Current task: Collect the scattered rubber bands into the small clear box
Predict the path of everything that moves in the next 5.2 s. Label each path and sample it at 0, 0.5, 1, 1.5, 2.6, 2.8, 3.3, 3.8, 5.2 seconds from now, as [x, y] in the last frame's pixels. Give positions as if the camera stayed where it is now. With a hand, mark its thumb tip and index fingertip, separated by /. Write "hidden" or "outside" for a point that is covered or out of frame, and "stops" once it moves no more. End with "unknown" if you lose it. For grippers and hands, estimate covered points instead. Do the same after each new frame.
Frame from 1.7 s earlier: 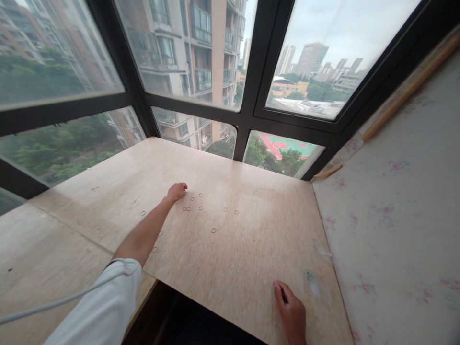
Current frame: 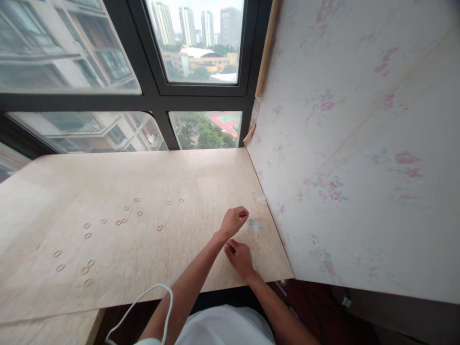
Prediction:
small dark rubber band: [140, 214] [140, 214] [140, 214] [140, 214] [144, 218] [145, 220] [150, 222] [176, 220] hidden
left hand: [247, 217]/[249, 217] [239, 219]/[243, 218] [177, 245]/[180, 242] [145, 275]/[150, 270] [129, 278]/[135, 274] [129, 277]/[135, 273] [135, 275]/[140, 271] [141, 273]/[145, 270] [159, 245]/[160, 243]
right hand: [227, 244]/[226, 251] [227, 244]/[224, 247] [224, 246]/[222, 250] [181, 249]/[181, 249] [141, 220]/[146, 220] [145, 221]/[149, 223] [144, 226]/[147, 226] [173, 225]/[175, 223] [238, 238]/[235, 233]

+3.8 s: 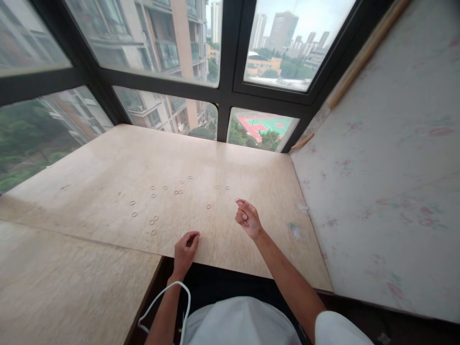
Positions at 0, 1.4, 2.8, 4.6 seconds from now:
small brown rubber band: [227, 188] [227, 188] [233, 190] [302, 221]
left hand: [199, 236]/[199, 235] [215, 218]/[213, 218] [233, 191]/[233, 190] [307, 223]/[303, 221]
right hand: [239, 204]/[237, 203] [284, 234]/[279, 229] [268, 240]/[262, 237] unknown

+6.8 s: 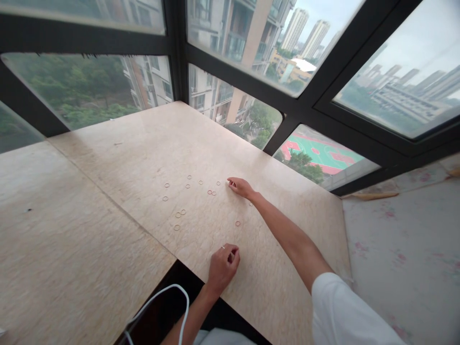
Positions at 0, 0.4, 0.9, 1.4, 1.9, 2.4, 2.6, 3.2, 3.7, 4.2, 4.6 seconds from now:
small brown rubber band: [228, 181] [225, 191] [222, 193] [223, 195] [234, 199] [283, 215] [299, 227] [344, 293] [363, 315] hidden hidden
left hand: [236, 252]/[238, 253] [237, 251]/[238, 252] [237, 251]/[238, 253] [237, 252]/[239, 253] [237, 253]/[239, 253] [239, 252]/[239, 252] [241, 253]/[240, 253] [243, 254]/[239, 250] [244, 254]/[239, 249] [244, 254]/[239, 250] [240, 246]/[236, 240]
right hand: [231, 186]/[226, 181] [234, 190]/[231, 186] [226, 194]/[224, 194] [226, 196]/[226, 200] [234, 201]/[236, 202] [288, 218]/[286, 218] [302, 232]/[301, 232] [351, 300]/[346, 300] [368, 315]/[360, 314] [362, 316]/[355, 313] [310, 307]/[299, 304]

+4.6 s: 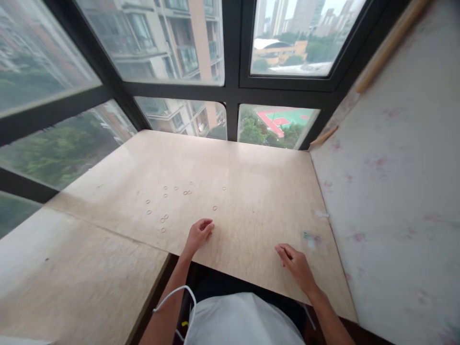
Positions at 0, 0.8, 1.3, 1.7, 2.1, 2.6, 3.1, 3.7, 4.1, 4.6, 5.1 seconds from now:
red rubber band: [214, 208] [213, 206] [215, 207] [220, 202] [235, 205] [259, 215] [307, 228] [321, 234] hidden hidden hidden
left hand: [214, 224]/[213, 222] [213, 206]/[213, 208] [215, 208]/[214, 209] [222, 202]/[220, 206] [233, 203]/[230, 209] [261, 214]/[256, 218] [310, 231]/[308, 228] [320, 233]/[324, 234] [262, 220]/[263, 219] [219, 222]/[222, 221] [217, 221]/[221, 219]
right hand: [278, 248]/[276, 250] [273, 251]/[271, 252] [274, 251]/[271, 253] [275, 250]/[271, 253] [275, 251]/[271, 255] [275, 252]/[272, 257] [276, 252]/[274, 257] [279, 255]/[279, 263] [277, 254]/[273, 257] [233, 220]/[232, 218] [185, 196]/[185, 194]

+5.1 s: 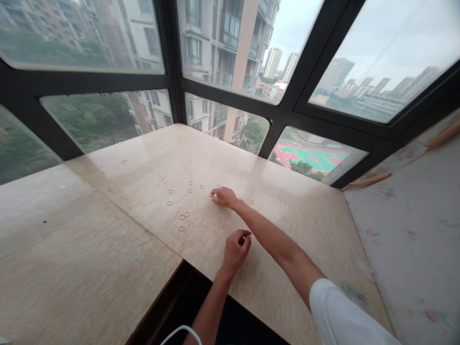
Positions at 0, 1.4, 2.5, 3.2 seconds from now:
red rubber band: [211, 195] [257, 214] [372, 298] [382, 306]
left hand: [248, 237]/[252, 235] [251, 238]/[253, 238] [258, 244]/[254, 238] [258, 243]/[254, 238]
right hand: [213, 197]/[211, 195] [261, 217]/[260, 218] [373, 298]/[365, 298] [388, 308]/[378, 304]

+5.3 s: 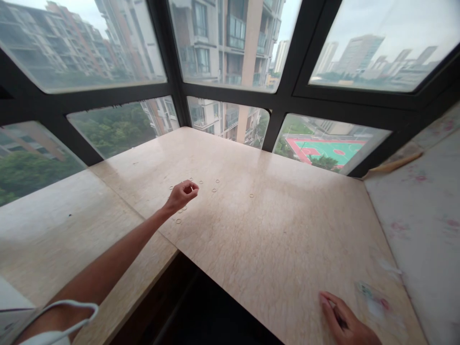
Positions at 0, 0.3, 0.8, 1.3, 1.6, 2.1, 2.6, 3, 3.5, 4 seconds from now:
small dark rubber band: [197, 189] [230, 199] [301, 234] [375, 289] [375, 292] hidden hidden hidden hidden hidden
yellowish rubber band: [214, 190] [214, 190] [214, 190] [214, 190] [214, 190] [214, 190] [214, 190] [214, 190] [219, 199] [255, 196]
left hand: [198, 190]/[197, 191] [228, 200]/[227, 202] [299, 232]/[297, 235] [368, 292]/[376, 297] [368, 293]/[373, 296] [278, 238]/[281, 238] [262, 228]/[265, 231] [260, 229]/[262, 233] [260, 226]/[262, 230] [259, 222]/[259, 227]
right hand: [325, 303]/[321, 295] [326, 301]/[320, 295] [330, 298]/[320, 292] [331, 300]/[323, 299] [332, 301]/[325, 304] [331, 298]/[321, 293] [255, 210]/[254, 206] [217, 194]/[215, 190] [220, 202]/[220, 203] [258, 201]/[259, 201]

